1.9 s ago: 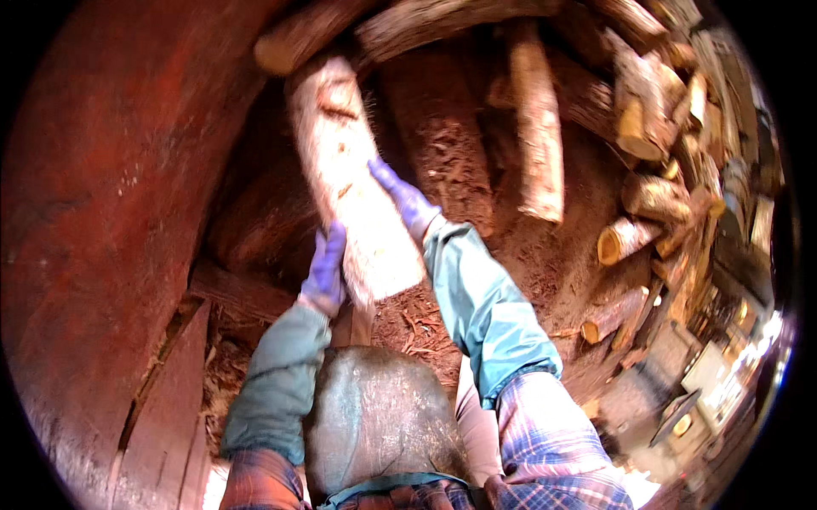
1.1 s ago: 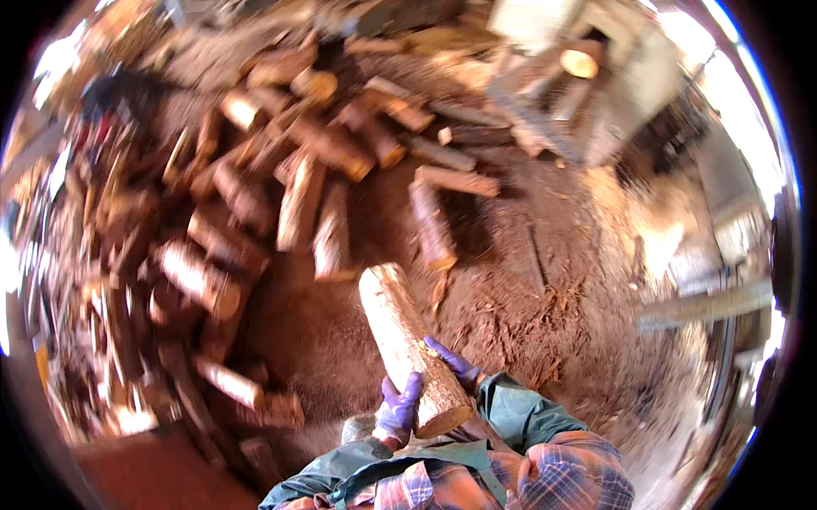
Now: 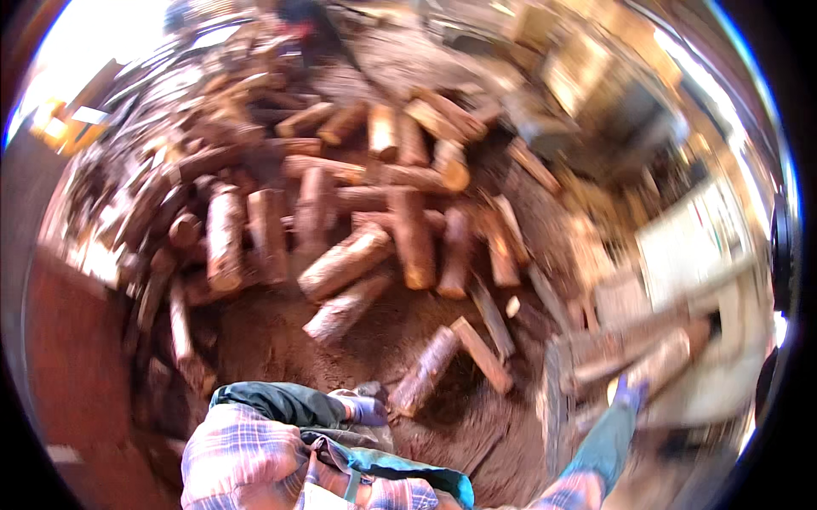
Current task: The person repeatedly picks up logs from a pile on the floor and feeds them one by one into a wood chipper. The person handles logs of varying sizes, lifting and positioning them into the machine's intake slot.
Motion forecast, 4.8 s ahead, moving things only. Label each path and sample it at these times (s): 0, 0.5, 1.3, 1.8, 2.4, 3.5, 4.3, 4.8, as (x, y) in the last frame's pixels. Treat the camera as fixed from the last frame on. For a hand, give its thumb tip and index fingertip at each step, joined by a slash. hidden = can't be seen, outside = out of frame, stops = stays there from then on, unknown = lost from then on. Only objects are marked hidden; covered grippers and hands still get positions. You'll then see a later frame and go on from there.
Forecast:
pale barked log: (657, 363) (676, 322) stops
rough log with flared end: (143, 301) (143, 301) (143, 301) (143, 315) (144, 369) (407, 496) (621, 364) (634, 335)
left hand: (387, 423)/(384, 419) (252, 468)/(252, 462) (135, 366)/(134, 361) (138, 334)/(142, 333) (140, 372)/(150, 375) (327, 464)/(334, 474) (661, 376)/(666, 347) (642, 359)/(642, 349)
right hand: (624, 379)/(647, 384) (362, 430)/(364, 430) (150, 353)/(162, 348) (143, 314)/(150, 312) (148, 368)/(153, 373) (429, 490)/(401, 461) (669, 368)/(668, 360) (648, 339)/(646, 337)

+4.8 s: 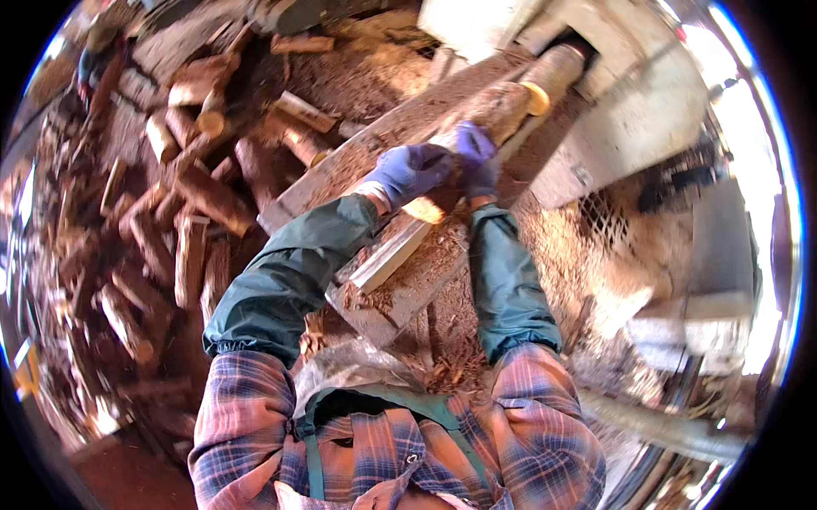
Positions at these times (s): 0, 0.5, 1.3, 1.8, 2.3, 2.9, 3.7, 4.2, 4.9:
rough log with flared end: (470, 138) (482, 136) (556, 101) (556, 101) (556, 101) (556, 101) (556, 101) hidden hidden
dark reddish-brown log: (310, 287) (310, 287) (310, 287) (316, 289) (320, 361) (226, 427) (467, 175) (447, 152) (403, 221)
left hand: (445, 170)/(445, 157) (263, 342)/(265, 337) (303, 385)/(307, 382) (303, 328)/(306, 323) (287, 400)/(293, 397) (223, 496)/(228, 484) (403, 195)/(381, 168) (312, 369)/(306, 356) (299, 494)/(300, 487)
right hand: (469, 135)/(467, 133) (452, 121)/(451, 125) (334, 331)/(335, 324) (308, 229)/(314, 225) (329, 291)/(338, 296) (213, 327)/(225, 325) (435, 138)/(441, 132) (471, 98)/(472, 93) (261, 464)/(261, 460)

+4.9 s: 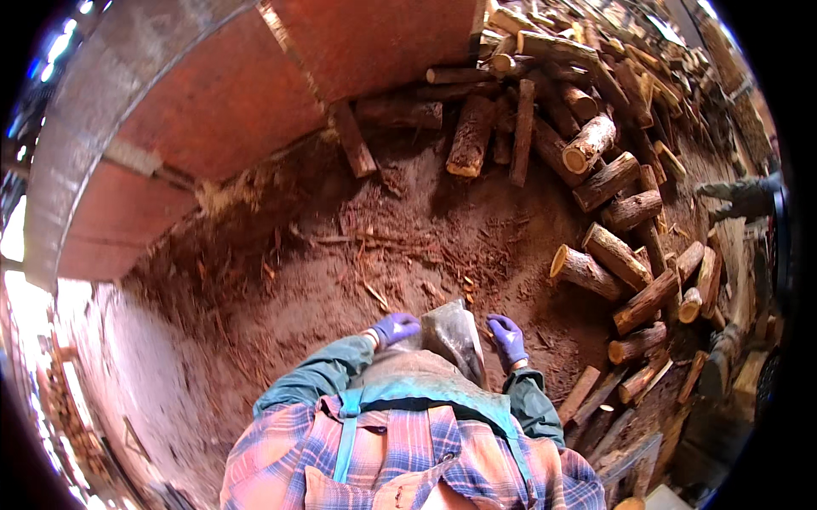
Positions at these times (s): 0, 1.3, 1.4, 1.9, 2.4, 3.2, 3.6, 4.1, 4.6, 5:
straight reddish log with grooved bark: (352, 138) (355, 127) (358, 119) (383, 114) (540, 134) (702, 349) (678, 490) (649, 507) (673, 464) (695, 405)
left hand: (418, 329)/(418, 324) (334, 134)/(338, 142) (336, 134)/(341, 142) (352, 154)/(362, 166) (494, 144)/(500, 165) (646, 299)/(633, 314) (662, 457)/(651, 458) (630, 484)/(635, 484) (616, 361)/(614, 360) (557, 242)/(556, 245)
right hand: (492, 321)/(490, 316) (368, 140)/(370, 150) (359, 140)/(365, 150) (345, 150)/(372, 155) (484, 177)/(504, 189) (637, 339)/(628, 349) (631, 479)/(626, 479) (632, 503)/outside (631, 485)/(629, 494) (581, 330)/(577, 332)

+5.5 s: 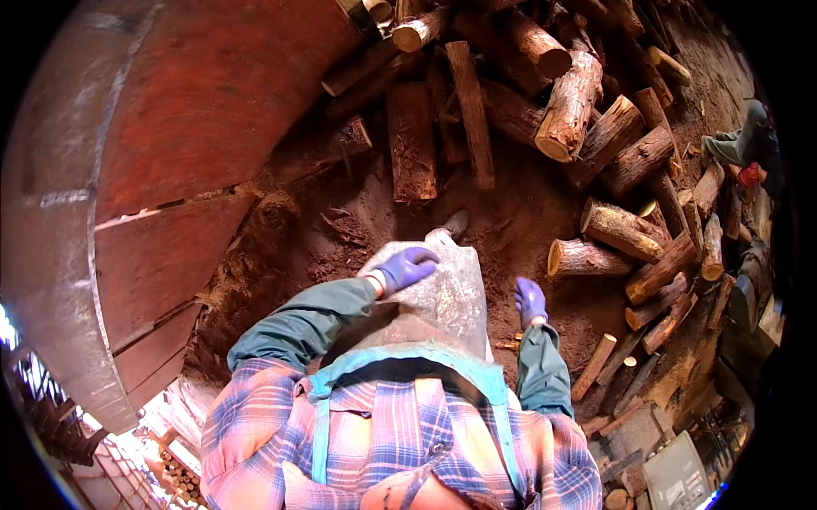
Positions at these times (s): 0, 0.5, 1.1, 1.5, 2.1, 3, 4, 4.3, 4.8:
thick log with shredded bark: (411, 140) (411, 140) (405, 138) (423, 168) (427, 159) (654, 234) stops
knotty log with stringy bark: (419, 31) (419, 31) (419, 31) (419, 31) (419, 31) (419, 31) (423, 27) (428, 47) (636, 262)
left hand: (431, 266)/(435, 260) (382, 101)/(380, 115) (383, 81)/(391, 86) (409, 79)/(412, 85) (465, 96)/(471, 106) (467, 186)/(464, 184) (416, 26)/(417, 34) (420, 50)/(419, 62) (578, 234)/(581, 225)
right hand: (517, 279)/(515, 279) (448, 214)/(438, 226) (409, 235)/(422, 233) (407, 235)/(420, 236) (430, 230)/(416, 230) (537, 222)/(531, 225) (422, 30)/(417, 46) (428, 56)/(426, 72) (569, 308)/(598, 301)

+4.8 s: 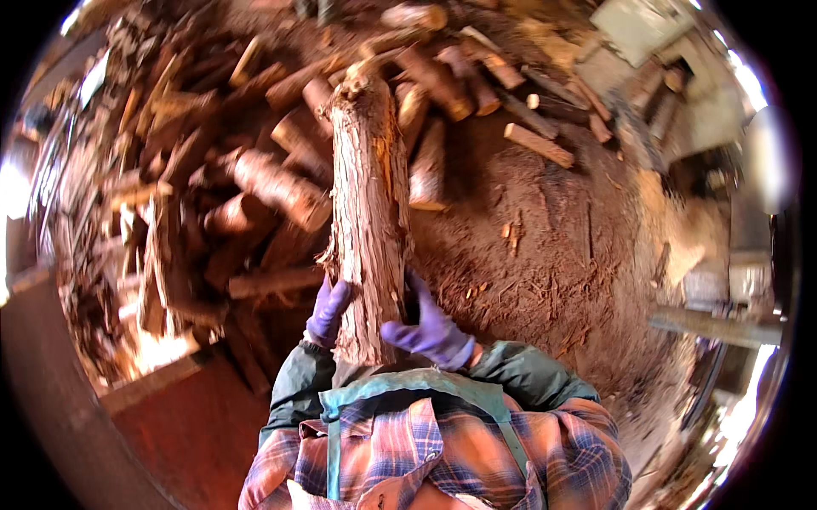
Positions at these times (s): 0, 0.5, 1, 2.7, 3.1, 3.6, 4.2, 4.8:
knotty log with stringy bark: (370, 217) (593, 149) (661, 124) hidden hidden hidden hidden (678, 76)
medium straight brown log: (246, 362) (246, 362) (246, 362) (246, 362) (246, 362) (248, 364) (253, 354) (365, 357)
left hand: (344, 284)/(349, 259) (590, 224)/(568, 174) (668, 150)/(658, 119) (526, 275)/(509, 268) (377, 371)/(362, 370) (265, 386)/(258, 390) (269, 366)/(274, 369) (379, 354)/(388, 349)
right hand: (388, 316)/(404, 258) (587, 181)/(591, 171) (668, 132)/(669, 133) (521, 196)/(526, 198) (360, 254)/(362, 252) (294, 365)/(301, 361) (262, 353)/(267, 353) (389, 379)/(395, 378)

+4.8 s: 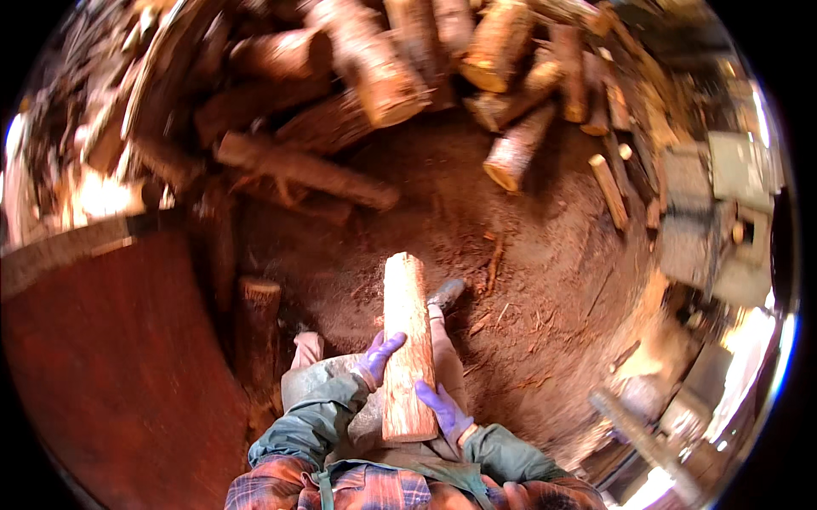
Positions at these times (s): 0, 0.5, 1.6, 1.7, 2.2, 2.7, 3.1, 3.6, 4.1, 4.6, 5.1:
medium straight brown log: (407, 347) (609, 262) (733, 229) (730, 220) hidden hidden hidden hidden hidden hidden hidden
long thin log: (309, 170) (309, 170) (309, 170) (309, 170) (309, 170) (309, 170) (309, 170) (309, 170) (315, 190) (327, 215) (565, 299)
short thin reddish log: (300, 200) (300, 200) (300, 200) (300, 200) (300, 200) (300, 200) (300, 200) (300, 200) (283, 204) (289, 215) (435, 285)
left hand: (400, 334)/(406, 327) (643, 295)/(636, 244) (725, 215)/(720, 206) (716, 209)/(711, 199) (676, 270)/(666, 257) (582, 345)/(563, 331) (458, 349)/(438, 333) (315, 199)/(287, 204) (294, 220)/(291, 220) (291, 222)/(309, 229) (438, 314)/(439, 322)
right hand: (418, 385)/(410, 375) (658, 311)/(639, 284) (729, 225)/(735, 236) (723, 215)/(731, 223) (713, 173)/(713, 169) (600, 253)/(594, 251) (507, 243)/(505, 244) (375, 204)/(375, 168) (339, 213)/(335, 209) (344, 229)/(334, 242) (571, 321)/(535, 320)

